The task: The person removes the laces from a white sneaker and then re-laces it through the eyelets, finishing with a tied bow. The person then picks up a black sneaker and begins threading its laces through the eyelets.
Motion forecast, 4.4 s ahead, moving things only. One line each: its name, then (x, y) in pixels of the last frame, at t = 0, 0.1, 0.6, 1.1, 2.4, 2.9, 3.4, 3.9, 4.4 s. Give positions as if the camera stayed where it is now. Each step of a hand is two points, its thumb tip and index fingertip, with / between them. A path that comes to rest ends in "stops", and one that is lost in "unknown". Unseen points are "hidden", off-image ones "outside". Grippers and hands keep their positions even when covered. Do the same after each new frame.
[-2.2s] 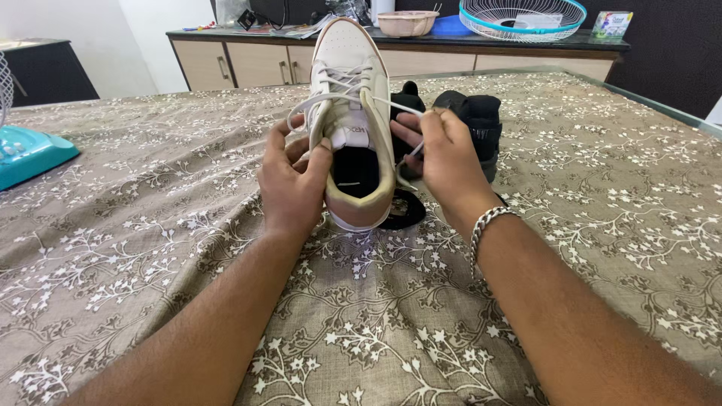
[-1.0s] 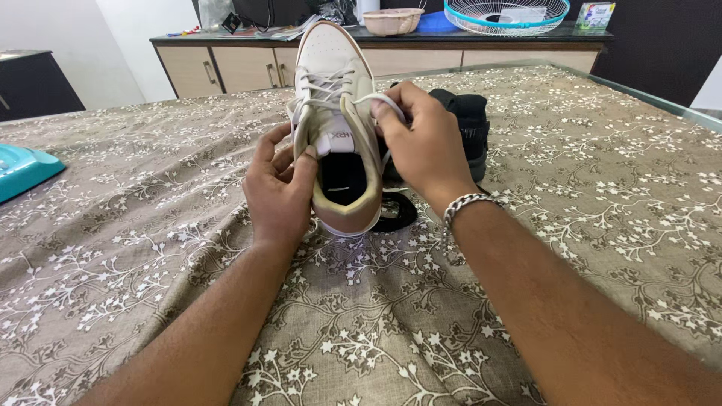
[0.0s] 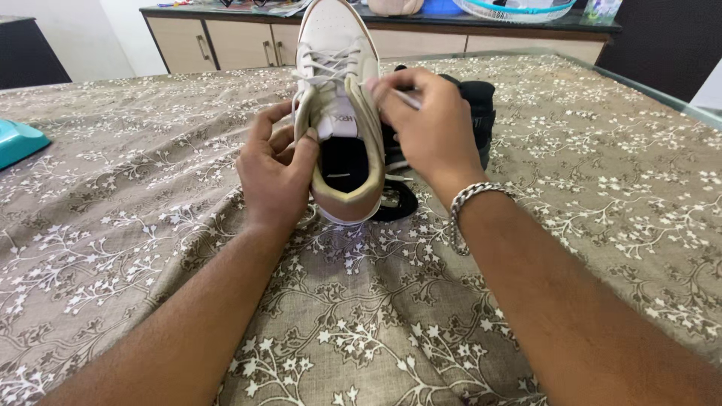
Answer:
white shoelace: (337, 77) (336, 77) (337, 78) (335, 76) (466, 79) (399, 74) (373, 107) (358, 92) (358, 78)
left hand: (308, 137)/(295, 107) (311, 137)/(295, 106) (308, 136)/(295, 109) (306, 132)/(296, 107) (401, 70)/(431, 50) (415, 99)/(418, 106) (331, 107)/(330, 117) (336, 94)/(335, 84) (311, 72)/(295, 42)
right hand: (376, 89)/(385, 97) (370, 93)/(381, 97) (408, 88)/(406, 95) (372, 100)/(373, 102) outside (427, 7)/(390, 9) (438, 96)/(423, 109) (393, 49)/(401, 55) (382, 74)/(369, 65)

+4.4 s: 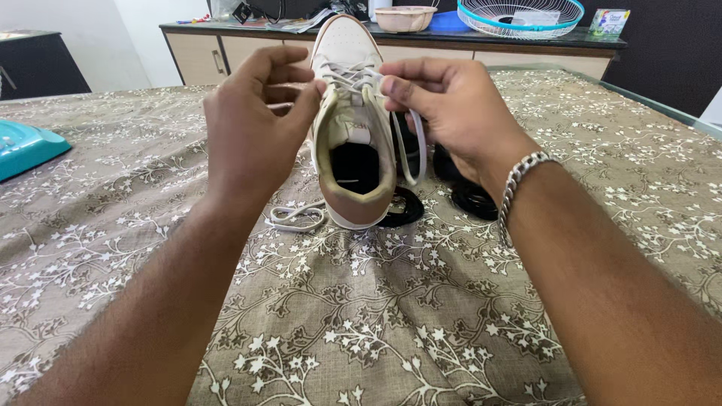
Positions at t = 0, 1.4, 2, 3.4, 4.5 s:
white shoelace: (367, 88) (337, 81) (339, 77) (345, 83) (338, 92)
left hand: (323, 82)/(308, 55) (313, 99)/(281, 94) (311, 101)/(283, 85) (294, 131)/(291, 127) (291, 119)/(306, 129)
right hand: (390, 84)/(378, 75) (326, 109)/(338, 104) (335, 106)/(341, 100) (365, 149)/(406, 129) (377, 132)/(372, 134)

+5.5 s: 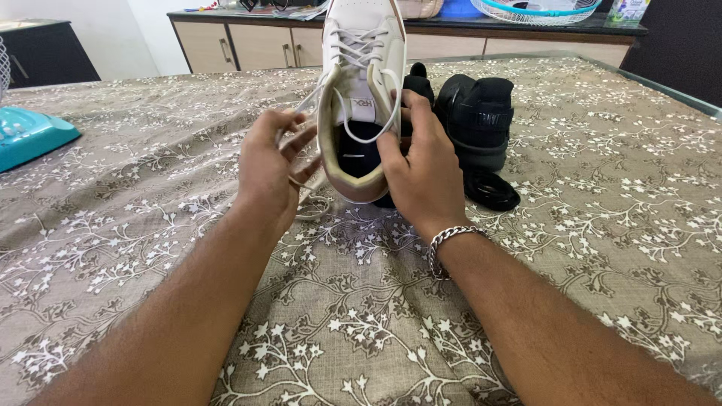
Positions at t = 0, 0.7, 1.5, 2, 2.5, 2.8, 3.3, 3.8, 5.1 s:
white shoelace: (350, 67) (350, 59) (351, 56) (351, 62) (351, 63) (351, 59) (321, 70) (340, 60) (364, 61)
left hand: (290, 117)/(293, 121) (295, 117)/(294, 134) (323, 147)/(318, 180) (303, 142)/(295, 123) (325, 193)/(314, 182) (290, 160)/(293, 157) outside (212, 21)/(205, 15) (362, 93)/(358, 78)
right hand: (386, 133)/(396, 93) (387, 133)/(398, 100) (389, 130)/(400, 102) (385, 132)/(398, 103) (384, 131)/(397, 104) (385, 133)/(402, 107) (331, 46)/(337, 50) (419, 67)/(398, 65) (374, 96)/(386, 83)

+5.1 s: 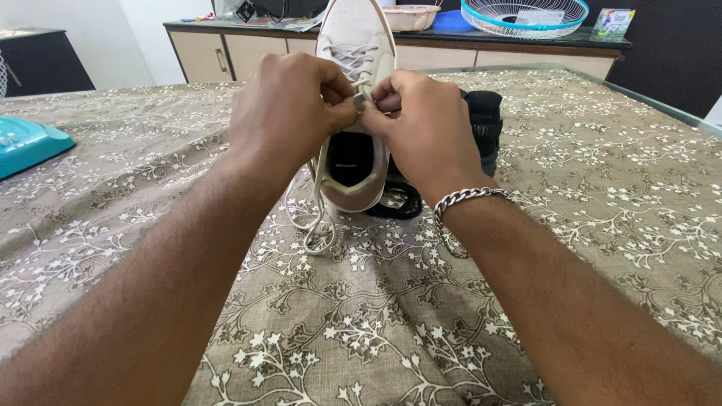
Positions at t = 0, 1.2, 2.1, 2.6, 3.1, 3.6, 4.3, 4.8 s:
left hand: (352, 109)/(348, 95) (345, 103)/(332, 68) (321, 143)/(287, 103) (325, 156)/(295, 112) stops
right hand: (364, 113)/(375, 100) (380, 102)/(378, 94) (379, 99)/(382, 99) (393, 95)/(402, 79) (437, 97)/(417, 104) (381, 104)/(382, 105) (377, 102)/(379, 102) (394, 94)/(399, 91)

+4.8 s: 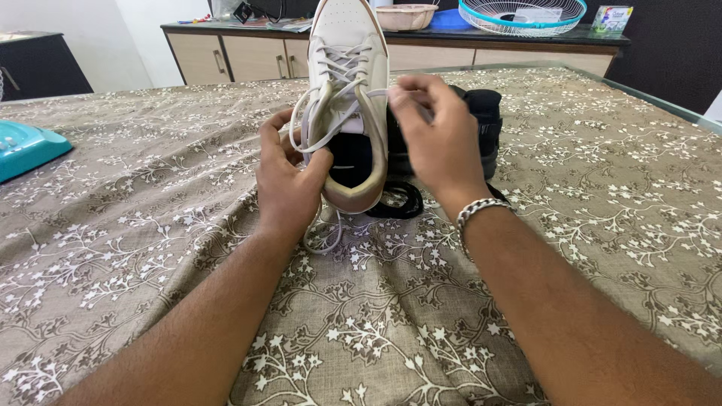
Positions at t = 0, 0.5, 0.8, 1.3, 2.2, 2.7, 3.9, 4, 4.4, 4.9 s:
left hand: (324, 154)/(293, 114) (323, 158)/(293, 116) (322, 158)/(293, 118) (321, 159)/(292, 117) (322, 155)/(294, 113) (325, 132)/(305, 124) (146, 110)/(103, 96) (176, 117)/(154, 113) (290, 103)/(298, 150) (299, 77)/(317, 98)
right hand: (396, 93)/(401, 89) (442, 91)/(424, 109) (375, 101)/(382, 90) (411, 97)/(403, 111) (405, 88)/(409, 99) (379, 113)/(388, 121) (530, 53)/(519, 85) (499, 88)/(520, 94) (479, 87)/(507, 107) (385, 57)/(389, 82)

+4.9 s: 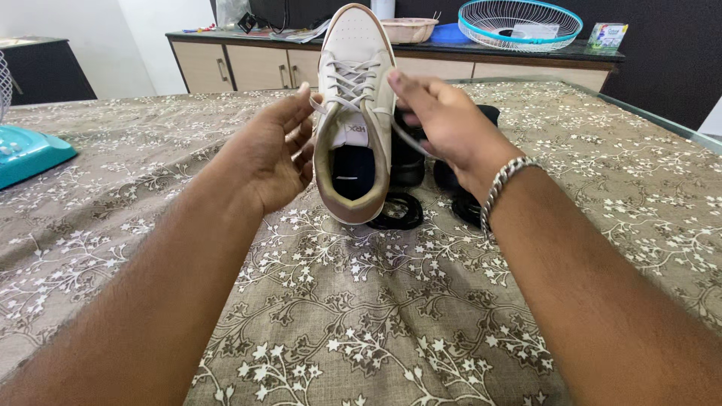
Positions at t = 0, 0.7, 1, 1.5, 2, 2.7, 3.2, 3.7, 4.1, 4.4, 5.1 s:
white sneaker: (354, 116) (354, 116) (354, 116) (354, 116) (354, 116) (354, 116) (354, 116) (354, 116) (356, 110) (355, 133) (353, 138)
white shoelace: (352, 94) (353, 80) (341, 53) (339, 60) (362, 55) (354, 48) (349, 66) (352, 88) (352, 88) (352, 88) (347, 107)
left hand: (303, 88)/(320, 108) (297, 71)/(326, 83) (322, 12)/outside (327, 11)/(320, 42) (357, 52)/(332, 59) (315, 11)/(326, 40) outside (224, 114)/(193, 96) (338, 125)/(314, 129) (325, 124)/(317, 125) (286, 126)/(300, 158)
right hand: (388, 70)/(391, 94) (385, 62)/(403, 83) (315, 19)/(345, 24) (341, 2)/(337, 49) outside/(377, 21) outside/(411, 35) (441, 43)/(411, 80) (498, 79)/(508, 78) (365, 149)/(392, 141) (372, 147)/(389, 145) (424, 99)/(417, 135)

